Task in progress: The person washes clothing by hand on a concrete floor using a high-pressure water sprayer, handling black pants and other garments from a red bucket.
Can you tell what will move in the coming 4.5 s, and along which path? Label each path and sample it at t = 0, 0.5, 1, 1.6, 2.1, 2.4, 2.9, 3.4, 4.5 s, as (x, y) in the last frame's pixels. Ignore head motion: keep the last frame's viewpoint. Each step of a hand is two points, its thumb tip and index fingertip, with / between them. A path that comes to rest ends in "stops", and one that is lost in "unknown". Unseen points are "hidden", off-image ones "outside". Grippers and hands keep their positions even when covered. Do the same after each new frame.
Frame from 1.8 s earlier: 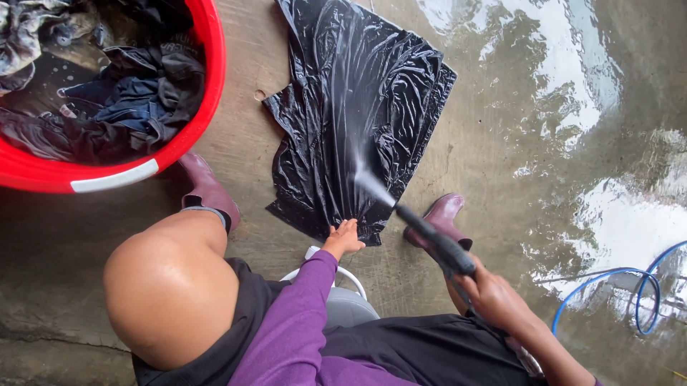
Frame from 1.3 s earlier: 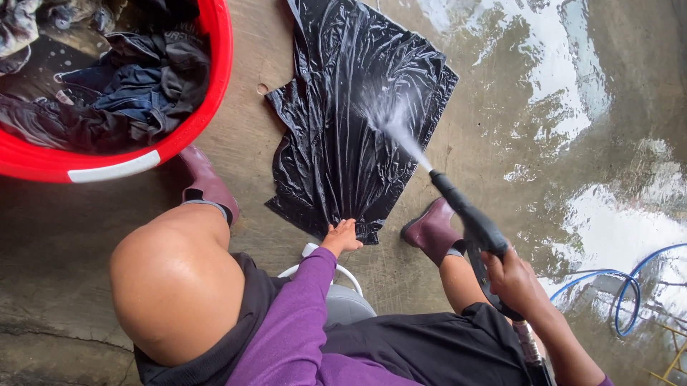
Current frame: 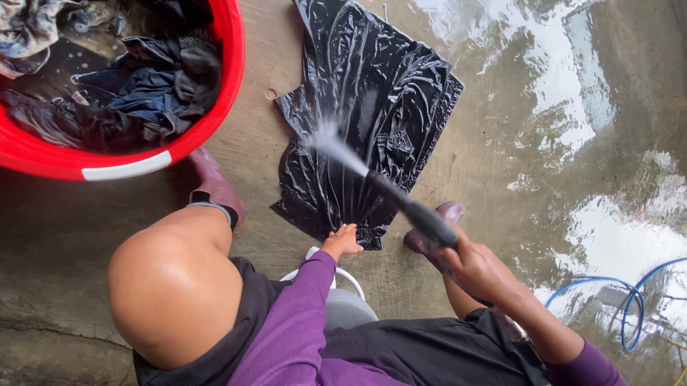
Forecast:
black pressure sprayer gun: (429, 223) (407, 234) (448, 200) (468, 210) (436, 219) (435, 211) (406, 222) (391, 219) (457, 195)
left hand: (362, 249)/(354, 228) (286, 192)/(274, 180) (290, 141)/(275, 127) (326, 133)/(329, 134) (327, 162)/(330, 143) (317, 164)/(303, 139) (292, 195)/(292, 175) (291, 208)/(293, 204) (354, 221)/(361, 216)
right hand: (437, 249)/(443, 241) (421, 263)/(418, 232) (460, 229)/(460, 213) (486, 243)/(487, 263) (452, 247)/(449, 221) (453, 242)/(449, 210) (425, 251)/(420, 221) (411, 249)/(404, 220) (470, 222)/(472, 236)

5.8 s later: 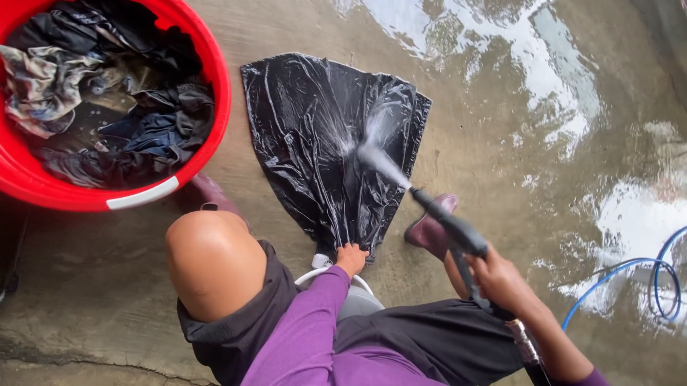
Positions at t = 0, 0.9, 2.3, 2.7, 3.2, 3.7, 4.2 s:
black pants: (338, 145) (337, 147) (340, 143) (343, 146) (348, 141) (348, 140) (342, 125)
black pressure sprayer gun: (459, 232) (486, 252) (440, 179) (413, 187) (403, 173) (382, 206) (455, 231)
left hand: (361, 254)/(367, 254) (370, 261)/(360, 263) (374, 258)/(363, 255) (366, 257)/(365, 261) (348, 245)/(351, 248) (337, 239)/(337, 231) (314, 178)/(315, 180)
right hand: (469, 256)/(471, 260) (491, 272)/(500, 284) (444, 198)/(455, 208) (416, 203)/(425, 201) (411, 201)/(415, 181) (398, 226)/(395, 210) (465, 253)/(467, 246)

